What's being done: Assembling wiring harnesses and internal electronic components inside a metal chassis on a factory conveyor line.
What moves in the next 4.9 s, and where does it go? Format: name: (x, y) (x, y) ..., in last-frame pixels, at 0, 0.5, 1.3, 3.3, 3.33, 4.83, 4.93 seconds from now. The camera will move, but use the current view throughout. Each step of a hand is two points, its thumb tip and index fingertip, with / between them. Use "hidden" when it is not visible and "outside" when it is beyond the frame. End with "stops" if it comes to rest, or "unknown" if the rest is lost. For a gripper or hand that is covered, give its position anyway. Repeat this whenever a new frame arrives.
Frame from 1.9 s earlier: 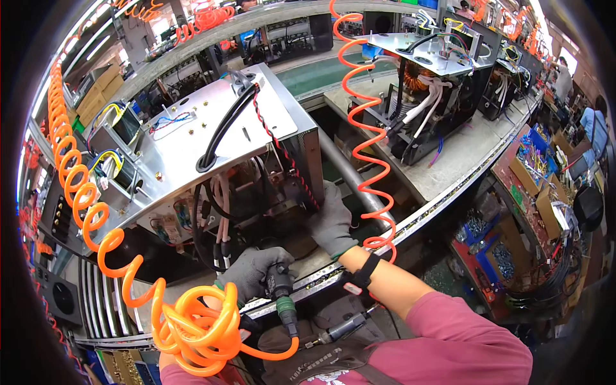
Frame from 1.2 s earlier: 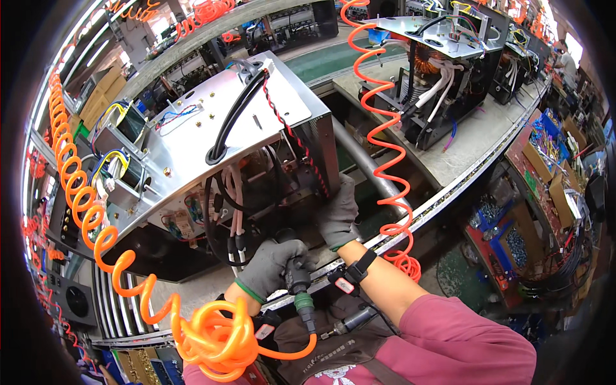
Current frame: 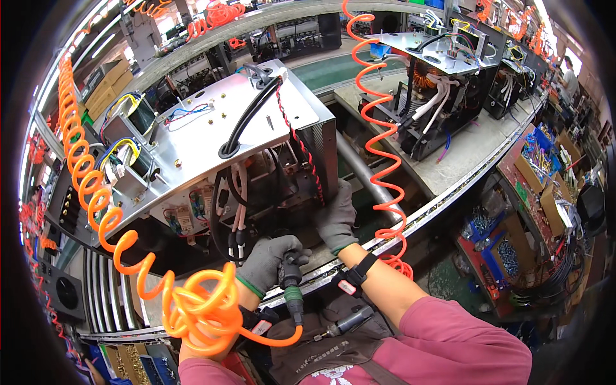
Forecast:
black and green pneumatic wrench: (291, 277) (296, 275) (246, 368) (195, 344) (197, 346) stops
metal chassis with vented end panel: (226, 159) (227, 157) (182, 195) (213, 168) (214, 166) (195, 176) (194, 175)
gray pallet board: (207, 284) (207, 284) (207, 284) (207, 284) (207, 284) (229, 283) (228, 280)
red and black twisted wire: (296, 140) (296, 140) (277, 240) (291, 163) stops
left hand: (295, 250)/(300, 248) (298, 239)/(300, 246) (242, 354)/(261, 342) (181, 338)/(171, 341) (178, 339)/(168, 342) (106, 229)/(107, 222) (102, 234)/(105, 227)
right hand: (312, 199)/(333, 181) (315, 199)/(333, 178) (286, 341)/(263, 326) (330, 203)/(340, 206) (332, 203)/(342, 204) (323, 197)/(338, 155) (323, 194)/(338, 155)

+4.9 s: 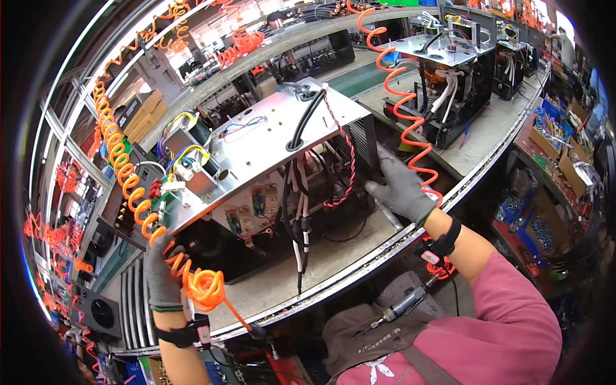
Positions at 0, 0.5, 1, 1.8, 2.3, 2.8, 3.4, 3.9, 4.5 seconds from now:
silver pneumatic screwdriver: (403, 305) (403, 305) (403, 305) (456, 242) (446, 255) (524, 176) (546, 172) (564, 158) (558, 83)
metal chassis with vented end panel: (260, 173) (259, 180) (290, 159) (244, 159) (260, 167) (275, 175) stops
open-ended metal chassis with transformers: (449, 82) (449, 82) (449, 82) (449, 82) (449, 82) (449, 82) (476, 67) (469, 71) (431, 89)
gray pallet board: (294, 265) (298, 263) (324, 254) hidden hidden hidden hidden hidden hidden
gray pallet board: (471, 141) (471, 141) (471, 141) (471, 141) (471, 141) (494, 118) (488, 116) (485, 122) (455, 144)
left hand: (163, 235)/(165, 231) (124, 252)/(129, 224) (166, 203)/(180, 165) (304, 145)/(289, 135) (455, 86)/(412, 53) (478, 141)/(472, 128) (470, 128)/(469, 119) (464, 129)/(460, 126) (409, 156)/(402, 158)
right hand: (367, 184)/(376, 150) (368, 182)/(369, 169) (366, 188)/(356, 166) (453, 236)/(442, 233) (470, 236)/(461, 224) (541, 171)/(541, 161) (566, 161)/(565, 157) (581, 157)/(582, 143) (570, 97)/(567, 79)

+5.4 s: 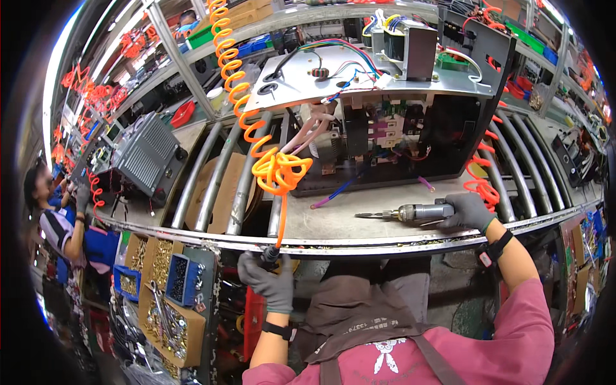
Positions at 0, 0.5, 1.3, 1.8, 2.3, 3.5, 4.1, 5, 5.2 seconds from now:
black and green pneumatic wrench: (268, 259) (244, 259) (217, 252) stops
thin metal hand tool: hidden hidden hidden hidden hidden hidden (349, 191) (315, 197) (315, 189)
left hand: (285, 258)/(255, 253) (241, 250)/(229, 244) (216, 259)/(209, 266) (301, 173)/(277, 159) (301, 185)/(275, 173) (146, 327)/(138, 320) (347, 226)/(345, 202) (324, 170)/(329, 168) (321, 181)/(327, 168)
right hand: (441, 227)/(448, 208) (437, 228)/(443, 210) (426, 203)/(431, 182) (494, 121)/(500, 111) (507, 110)/(505, 103) (394, 224)/(388, 217) (357, 221)/(351, 218) (316, 189)/(305, 202) (315, 184)/(304, 195)

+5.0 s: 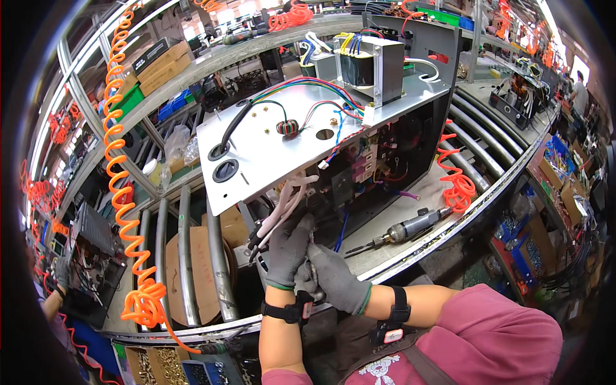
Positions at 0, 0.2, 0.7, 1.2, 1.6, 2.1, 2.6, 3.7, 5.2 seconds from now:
thin metal hand tool: (312, 252) (311, 245) (327, 223) (315, 249) (326, 219) (326, 219) (327, 216) hidden hidden
white sleeved cables with lugs: (281, 210) (281, 210) (281, 210) (281, 210) (281, 210) (281, 210) (281, 210) (281, 210) (301, 221)
left hand: (306, 221)/(308, 216) (307, 233)/(306, 217) (310, 225)/(307, 227) (307, 230)/(302, 220) (307, 226)/(305, 223) (307, 226)/(306, 223) (306, 225)/(307, 224) outside (301, 264)/(299, 249)
right hand: (310, 244)/(303, 261) (309, 239)/(301, 254) (335, 234)/(330, 249) (310, 235)/(304, 248) (337, 225)/(332, 242) (337, 227)/(334, 243) (338, 222)/(332, 238) (358, 283)/(351, 287) (311, 238)/(308, 231)

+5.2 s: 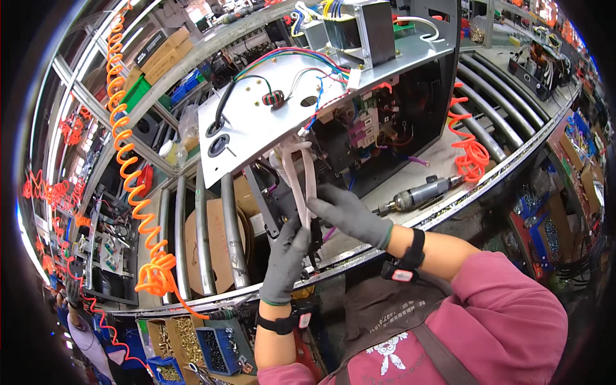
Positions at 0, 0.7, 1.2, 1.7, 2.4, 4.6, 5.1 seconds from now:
white sleeved cables with lugs: (301, 188) (301, 190) (298, 182) (298, 184) (296, 165) (296, 181) (297, 175)
left hand: (302, 231)/(303, 216) (301, 231)/(302, 217) (319, 222)/(301, 205) (316, 205)/(308, 199) (312, 186)/(304, 179) (294, 132)/(293, 114) (273, 188)/(275, 182)
right hand: (312, 205)/(312, 198) (309, 203)/(312, 197) (330, 156)/(316, 172) (331, 217)/(326, 212) (332, 206)/(329, 191) (321, 159)/(320, 152) (324, 154)/(320, 152)

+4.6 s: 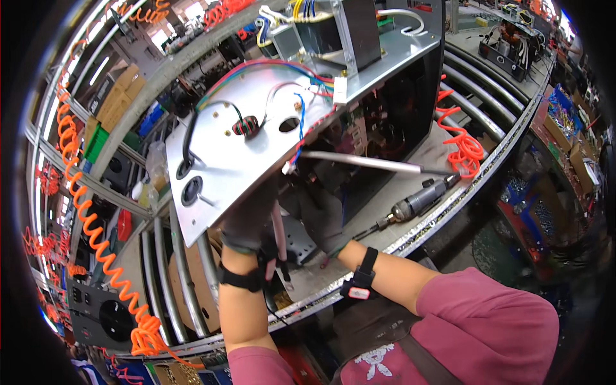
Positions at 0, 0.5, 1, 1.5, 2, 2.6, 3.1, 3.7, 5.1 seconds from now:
white sleeved cables with lugs: (279, 221) (279, 217) (287, 224) (263, 188) (256, 188) (259, 191) (263, 197) (268, 178) (282, 162)
left hand: (267, 168)/(263, 148) (256, 236)/(257, 226) (301, 272)/(306, 244) (250, 204)/(246, 199) (265, 204)/(253, 189) (266, 200)/(260, 189) (259, 206)/(261, 187) (261, 192)/(264, 183) (269, 170)/(263, 157)
right hand: (301, 190)/(299, 183) (303, 185)/(299, 182) (302, 184)/(302, 179) (300, 191)/(298, 185) (298, 190)/(296, 187) (298, 193)/(297, 187) (293, 199)/(288, 194) (293, 194)/(289, 189) (296, 183)/(295, 170)

